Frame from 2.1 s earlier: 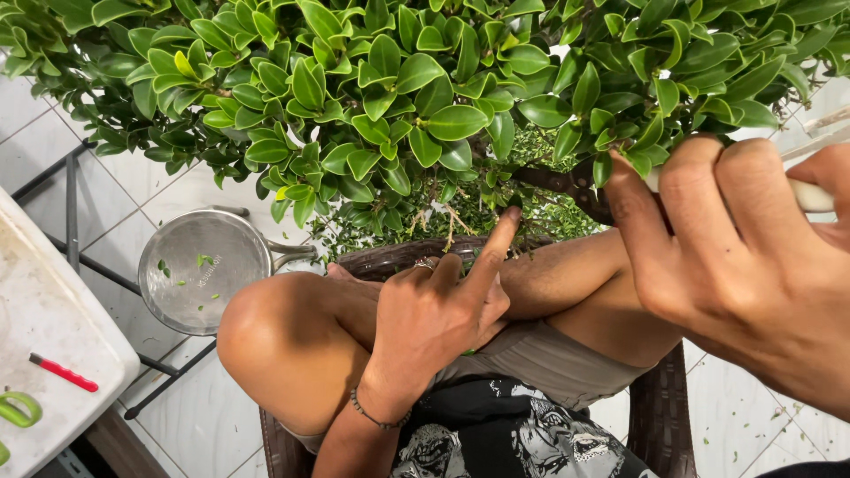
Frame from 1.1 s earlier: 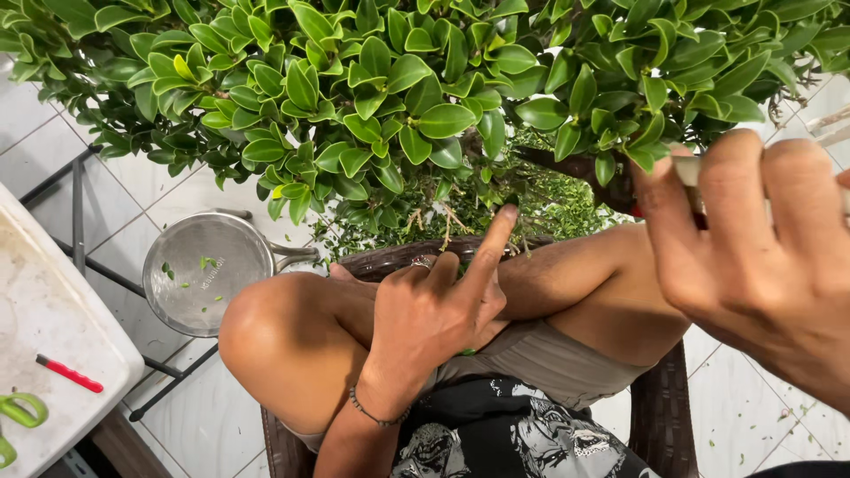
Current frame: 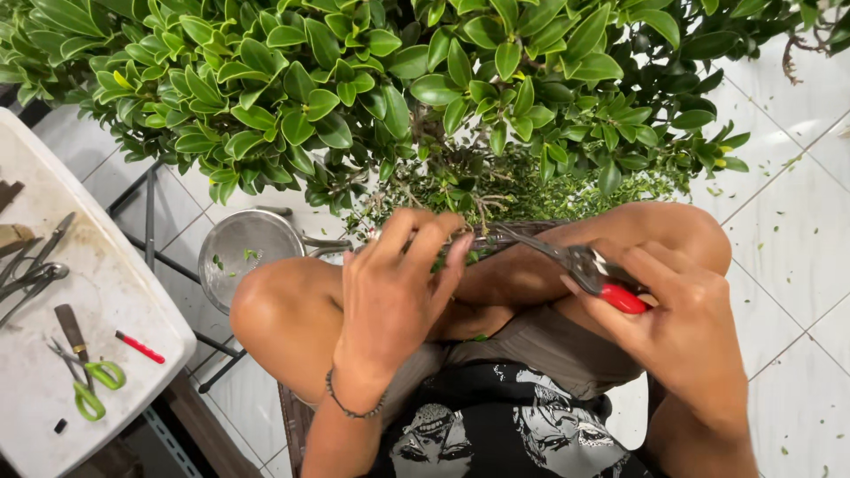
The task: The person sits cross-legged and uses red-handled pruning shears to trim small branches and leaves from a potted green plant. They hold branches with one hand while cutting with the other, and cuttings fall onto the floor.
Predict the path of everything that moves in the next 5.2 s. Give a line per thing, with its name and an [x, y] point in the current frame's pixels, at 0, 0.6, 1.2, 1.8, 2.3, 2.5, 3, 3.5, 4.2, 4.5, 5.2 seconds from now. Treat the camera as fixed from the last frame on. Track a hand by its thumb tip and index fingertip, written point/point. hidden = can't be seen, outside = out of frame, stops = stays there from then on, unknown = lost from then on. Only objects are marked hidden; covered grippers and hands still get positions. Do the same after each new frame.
red and white handled pruning shears: [590, 271] [560, 238] [563, 237] [588, 280] [539, 292] [514, 291] [507, 287] [503, 284] [503, 284] [500, 288] [570, 261]
left hand: [465, 238]/[459, 227] [453, 231]/[452, 223] [452, 234]/[431, 221] [452, 231]/[419, 213] [446, 232]/[391, 206] [445, 232]/[395, 207] [442, 231]/[386, 207] [444, 231]/[385, 206] [445, 230]/[391, 204] [437, 239]/[392, 218] [447, 249]/[456, 234]
right hand: [577, 291]/[593, 264] [575, 256]/[581, 199] [573, 258]/[582, 203] [581, 301]/[584, 276] [519, 302]/[529, 289] [494, 297]/[526, 312] [487, 289]/[509, 305] [479, 281]/[494, 286] [480, 279]/[498, 292] [486, 291]/[496, 317] [539, 280]/[559, 249]

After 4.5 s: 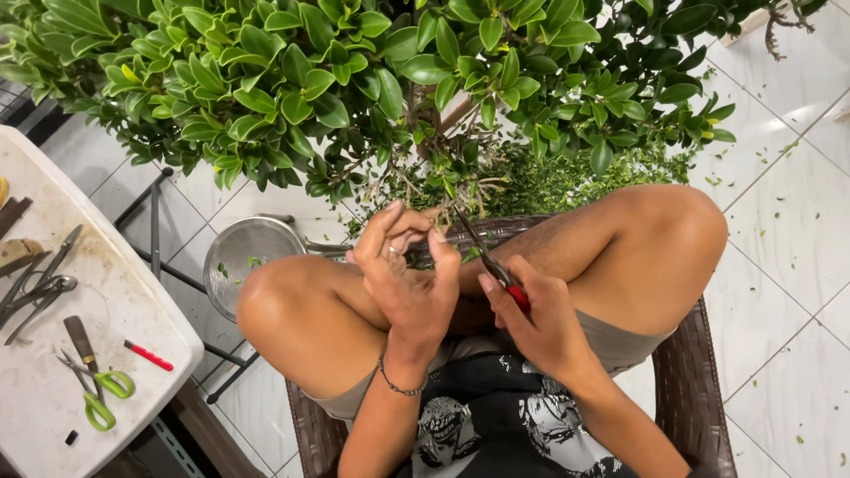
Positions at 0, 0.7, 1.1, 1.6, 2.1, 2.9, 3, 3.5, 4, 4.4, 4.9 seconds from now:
red and white handled pruning shears: [499, 274] [565, 240] [543, 221] [534, 226] [533, 238] [527, 240] [532, 244] [520, 255] [519, 264] [512, 262] [565, 263]
left hand: [434, 226]/[390, 205] [444, 234]/[452, 217] [428, 242]/[450, 219] [429, 243]/[449, 219] [433, 242]/[453, 220] [438, 239]/[455, 221] [438, 243]/[458, 220] [438, 242]/[459, 218] [443, 247]/[464, 219] [436, 246]/[460, 221] [421, 235]/[432, 214]
right hand: [485, 278]/[497, 303] [536, 259]/[554, 230] [529, 241]/[595, 258] [524, 242]/[593, 260] [520, 257]/[567, 288] [510, 257]/[541, 261] [516, 265]/[552, 267] [504, 268]/[554, 284] [497, 276]/[544, 288] [495, 276]/[542, 289] [555, 279]/[565, 327]

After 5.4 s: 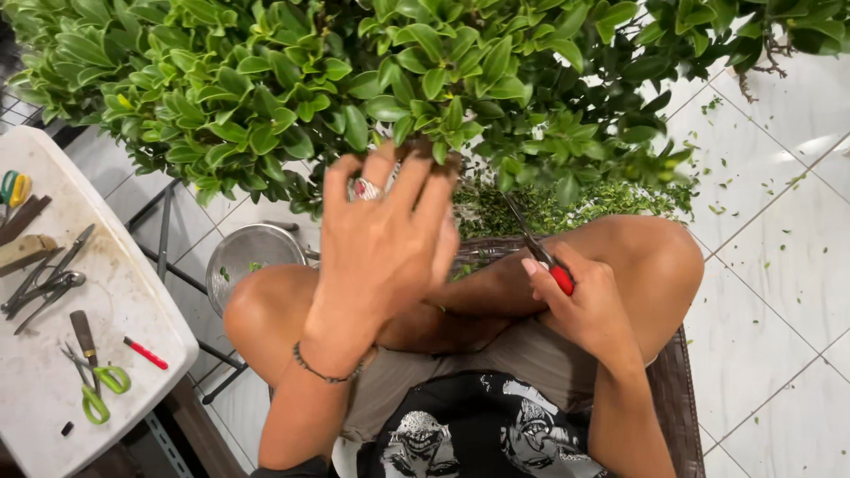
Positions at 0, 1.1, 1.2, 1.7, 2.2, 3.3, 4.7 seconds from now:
red and white handled pruning shears: [546, 259] [564, 249] [562, 249] [558, 249] [553, 252] [555, 254] [561, 272]
left hand: [442, 202]/[448, 164] [352, 254]/[338, 272] [369, 250]/[353, 272] [398, 218]/[399, 185] [410, 210]/[417, 184] [409, 208]/[426, 191] [390, 250]/[370, 214]
right hand: [530, 264]/[538, 281] [550, 259]/[539, 264] [545, 261]/[532, 259] [541, 261]/[529, 259] [531, 265]/[523, 258] [534, 266]/[526, 263] [535, 277]/[549, 253]

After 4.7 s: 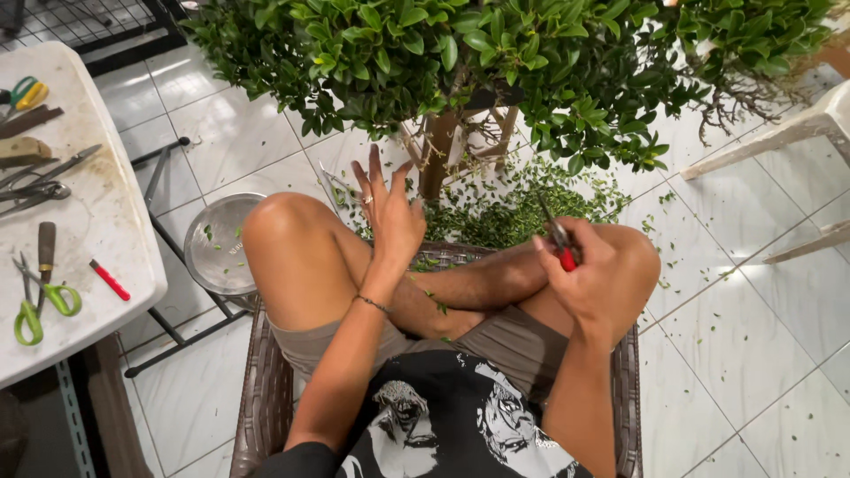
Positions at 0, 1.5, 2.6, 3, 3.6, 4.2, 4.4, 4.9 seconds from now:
red and white handled pruning shears: [560, 240] [541, 129] [641, 184] [635, 206] [482, 215] [464, 185] [462, 190] [438, 171]
left hand: [415, 204]/[408, 168] [417, 214]/[413, 203] [439, 139]/[440, 111] [408, 149]/[430, 116] [394, 143]/[411, 128] [377, 141]/[393, 127] [377, 140]/[393, 126] [361, 144]/[377, 132]
right hand: [539, 241]/[553, 225] [546, 145]/[572, 128] [641, 215]/[667, 182] [627, 230]/[647, 204] [465, 231]/[497, 220] [451, 192]/[481, 191] [449, 194]/[464, 204] [432, 182]/[416, 188]

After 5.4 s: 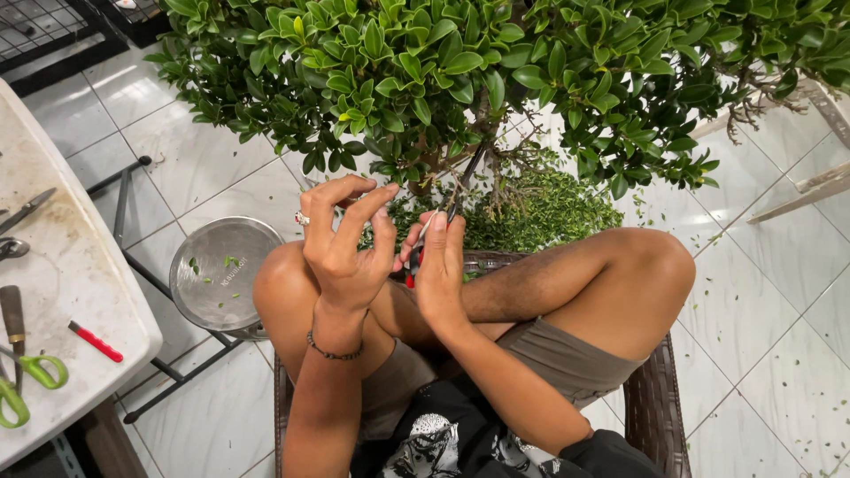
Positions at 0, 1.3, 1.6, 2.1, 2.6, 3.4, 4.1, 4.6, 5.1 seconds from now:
red and white handled pruning shears: [449, 215] [467, 233] [461, 219] [457, 224] [473, 226] [467, 220] [460, 234] [460, 226] [472, 243]
left hand: [376, 201]/[396, 188] [437, 145]/[437, 140] [431, 148]/[442, 138] [424, 153]/[432, 146] [452, 141]/[463, 122] [433, 165]/[448, 159] [432, 158]/[445, 153] [431, 161]/[444, 155] [405, 177]/[409, 168]
right hand: [445, 218]/[418, 218] [488, 243]/[435, 276] [482, 231]/[430, 263] [476, 231]/[434, 267] [494, 235]/[438, 267] [493, 224]/[446, 264] [470, 245]/[435, 275] [466, 233]/[436, 264] [492, 248]/[452, 290]

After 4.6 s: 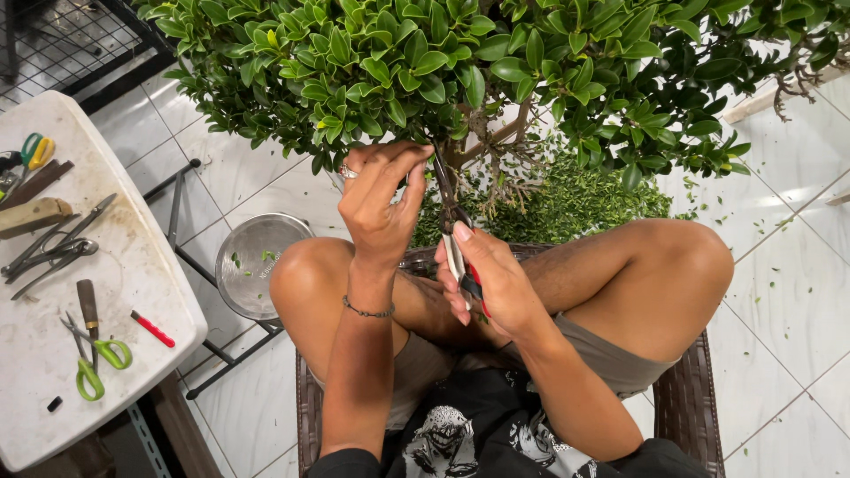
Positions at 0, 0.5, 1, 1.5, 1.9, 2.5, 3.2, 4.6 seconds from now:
red and white handled pruning shears: [454, 222] [466, 239] [454, 220] [450, 214] [444, 210] [456, 260] [434, 225] [469, 219]
left hand: [419, 158]/[430, 152] [391, 175]/[394, 167] [359, 166]/[346, 150] [386, 176]/[369, 156] [383, 174]/[371, 156] [382, 178]/[373, 163] [388, 188]/[388, 182] [389, 177]/[385, 175]
right hand: [458, 229]/[432, 260] [485, 245]/[447, 286] [478, 221]/[437, 264] [475, 211]/[431, 255] [468, 206]/[423, 251] [453, 274]/[445, 289] [459, 226]/[419, 267] [456, 234]/[494, 210]

